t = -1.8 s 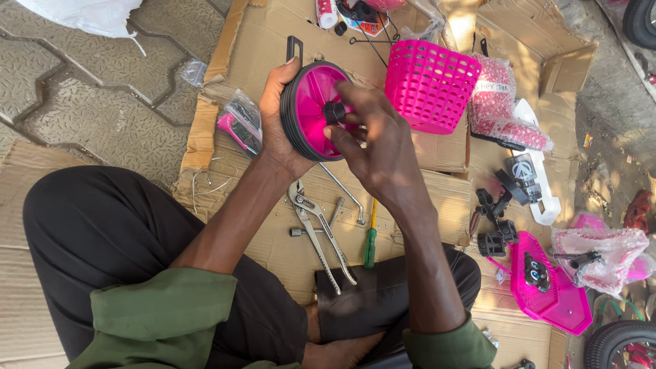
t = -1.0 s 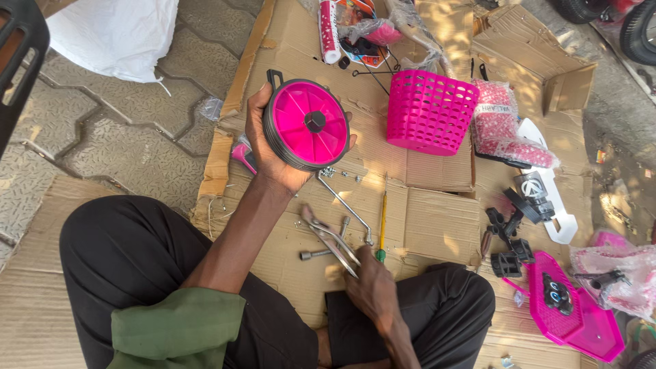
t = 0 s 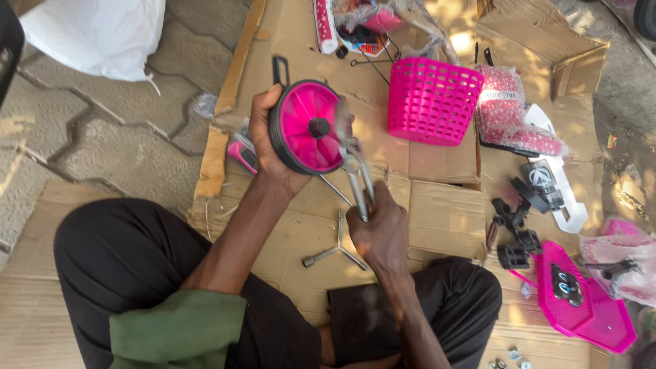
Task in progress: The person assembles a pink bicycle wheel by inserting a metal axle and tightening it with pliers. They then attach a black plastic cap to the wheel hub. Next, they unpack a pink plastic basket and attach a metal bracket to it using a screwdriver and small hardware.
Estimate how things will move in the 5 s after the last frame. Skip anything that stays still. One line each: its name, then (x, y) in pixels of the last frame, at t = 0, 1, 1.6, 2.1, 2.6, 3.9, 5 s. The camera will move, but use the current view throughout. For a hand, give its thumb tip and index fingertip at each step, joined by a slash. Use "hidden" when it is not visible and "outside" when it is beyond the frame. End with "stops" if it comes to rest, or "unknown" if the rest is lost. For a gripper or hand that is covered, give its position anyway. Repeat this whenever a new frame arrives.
pink training wheel with black tyre: (310, 127) (320, 196) (334, 233) (478, 158) (569, 225) (552, 218) (552, 218)
silver slip-joint pliers: (355, 164) (375, 225) (375, 225) (375, 225) (375, 225) (312, 231) (315, 253)
L-shaped socket wrench: (335, 191) (335, 191) (335, 191) (335, 191) (335, 191) (281, 230) (330, 236)
small clear plastic hardware bag: (273, 144) (273, 144) (273, 144) (273, 144) (273, 144) (261, 106) (243, 117)
left hand: (271, 86)/(322, 87) (322, 164)/(341, 163) (358, 176)/(376, 194) (315, 131)/(300, 183) (242, 88)/(264, 118) (251, 87)/(250, 90) (287, 174)/(288, 172)
right hand: (356, 205)/(370, 205) (377, 210)/(418, 188) (379, 241)/(379, 225) (433, 209)/(426, 208) (527, 208)/(522, 205) (304, 241)/(311, 218) (332, 165)/(332, 160)

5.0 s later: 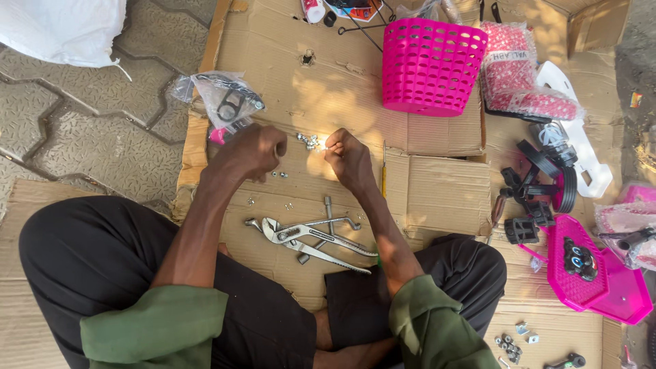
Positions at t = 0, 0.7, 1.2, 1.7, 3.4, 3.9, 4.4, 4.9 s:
small clear plastic hardware bag: (226, 98) (226, 98) (226, 98) (226, 98) hidden (273, 90) (302, 135) (317, 178)
bunch of small silver screws and nuts: (310, 140) (308, 138) (353, 150) (317, 139) (529, 265) (538, 267) stops
black ring bracket: (230, 106) (230, 106) (230, 106) (230, 106) hidden hidden hidden (321, 185)
left hand: (279, 158)/(280, 155) (290, 127)/(292, 124) (302, 135)/(307, 128) (300, 126)/(307, 126) unknown
right hand: (326, 145)/(326, 139) (301, 142)/(305, 128) (359, 129)/(353, 134) (303, 127)/(300, 122) (540, 262)/(536, 251) (491, 188)/(489, 180) (322, 146)/(322, 146) (330, 158)/(334, 150)

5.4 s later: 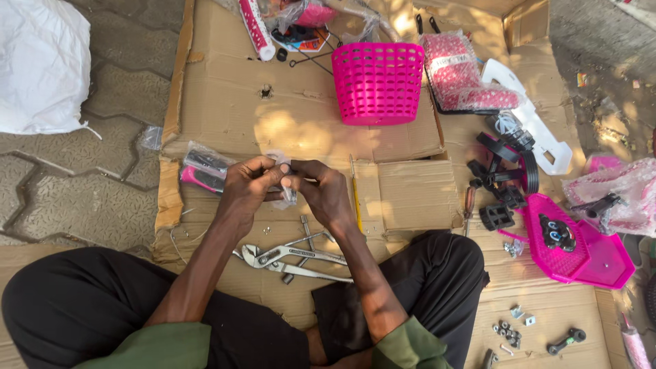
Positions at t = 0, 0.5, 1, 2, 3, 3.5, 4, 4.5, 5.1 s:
small clear plastic hardware bag: (281, 182) (283, 186) (295, 166) (292, 162) (305, 166) (295, 162) (296, 162) (295, 161) (324, 166)
bent black metal bracket: hidden hidden hidden (286, 154) (300, 157) (273, 152) (277, 148) (275, 158) (288, 169)
black ring bracket: hidden hidden hidden hidden (311, 172) (294, 153) (284, 165) hidden hidden
left hand: (285, 165)/(286, 171) (291, 159)/(290, 171) (285, 150)/(290, 156) (267, 144)/(305, 150) (309, 172)/(310, 165) (293, 163)/(296, 149) (292, 162)/(297, 146) (283, 173)/(295, 148) (278, 181)/(290, 176)
right hand: (287, 180)/(291, 163) (292, 172)/(293, 165) (321, 152)/(312, 155) (299, 150)/(302, 140) (319, 164)/(323, 158) (303, 173)/(310, 176) (313, 169)/(309, 165) (321, 151)/(320, 155) (340, 154)/(339, 156)

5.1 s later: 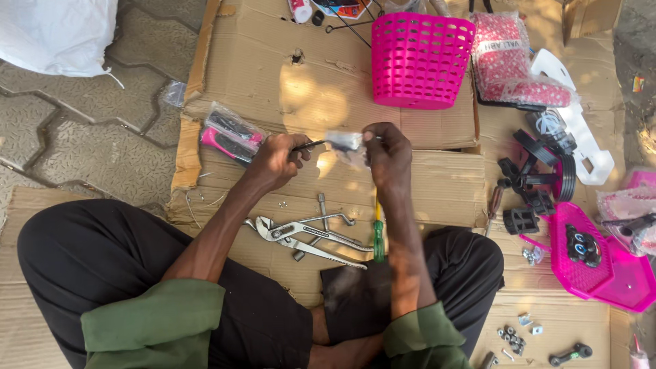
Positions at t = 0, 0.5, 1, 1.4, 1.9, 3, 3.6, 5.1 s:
small clear plastic hardware bag: (346, 146) (363, 171) (358, 155) (373, 148) (370, 163) (270, 82) hidden hidden
bent black metal bracket: (310, 145) (305, 152) (305, 157) (306, 162) (306, 168) stops
black ring bracket: hidden (353, 182) (345, 167) (332, 149) (343, 148) stops
white plastic carrier bag: (55, 36) (55, 36) (55, 36) (55, 36) (55, 36) (79, 65) outside hidden
pink dotted foam pad tube: (300, 10) (300, 10) (300, 10) (300, 10) (300, 10) (300, 10) (300, 10) (455, 45)
left hand: (297, 156)/(310, 152) (299, 154)/(305, 141) (333, 162)/(337, 154) (326, 155)/(318, 150) (241, 69)/(222, 24) (157, 38)/outside (170, 54)/(182, 45) unknown
right hand: (366, 135)/(363, 137) (365, 133)/(364, 128) (368, 124)/(364, 120) (400, 122)/(390, 116) (398, 144)/(394, 137) (290, 98)/(289, 68) (128, 81)/(117, 75) (410, 108)/(430, 86)

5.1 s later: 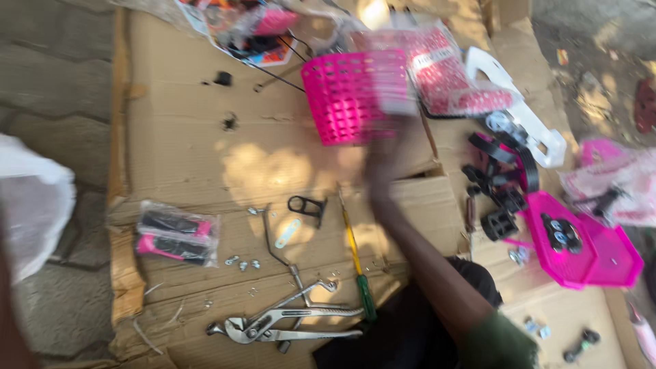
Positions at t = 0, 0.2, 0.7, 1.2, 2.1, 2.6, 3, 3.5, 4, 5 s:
white plastic carrier bag: hidden (47, 205) outside outside stops
pink dotted foam pad tube: (393, 82) (488, 138) (456, 154) stops
pink plastic basket: (354, 97) (354, 97) (356, 97) (308, 117) (228, 164) stops
right hand: (365, 146)/(379, 122) (446, 153)/(470, 146) (344, 72)/(376, 41) (322, 134)/(323, 130) (296, 231)/(293, 223) (269, 238)/(270, 231) (298, 221)/(293, 215) (288, 233)/(287, 215) (283, 254)/(272, 233) (295, 225)/(298, 218)

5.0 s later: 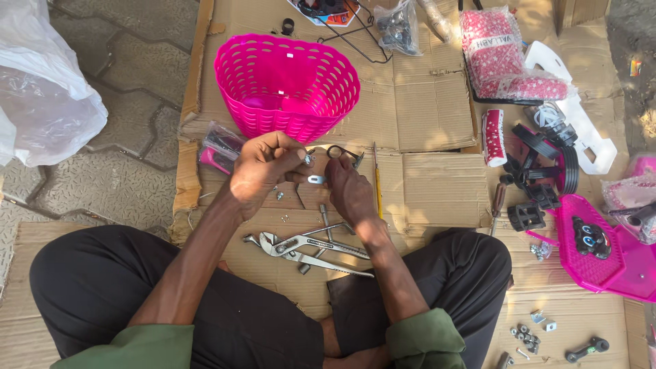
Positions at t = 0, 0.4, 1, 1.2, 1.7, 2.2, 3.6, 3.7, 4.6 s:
flat silver slotted plate: (316, 179) (322, 184) (337, 148) (316, 132) (316, 135) (314, 138) hidden hidden hidden
pink plastic basket: (287, 87) (287, 87) (287, 87) (287, 87) (287, 87) (287, 87) (271, 150) stops
small silver screw: (306, 159) hidden hidden hidden (314, 126) (318, 126) hidden hidden hidden
left hand: (298, 151)/(301, 154) (279, 108)/(273, 106) (311, 103)/(310, 104) (313, 107)/(315, 112) (315, 110)/(315, 123) (316, 117)/(307, 136) (271, 112)/(274, 115) (273, 112)/(274, 116) (270, 107)/(276, 106)
right hand: (327, 179)/(330, 173) (330, 189)/(331, 185) (337, 155)/(336, 147) (320, 142)/(326, 139) (318, 144)/(323, 144) (318, 146)/(321, 144) (255, 175)/(291, 92) (255, 175)/(297, 91) (255, 180)/(296, 95)

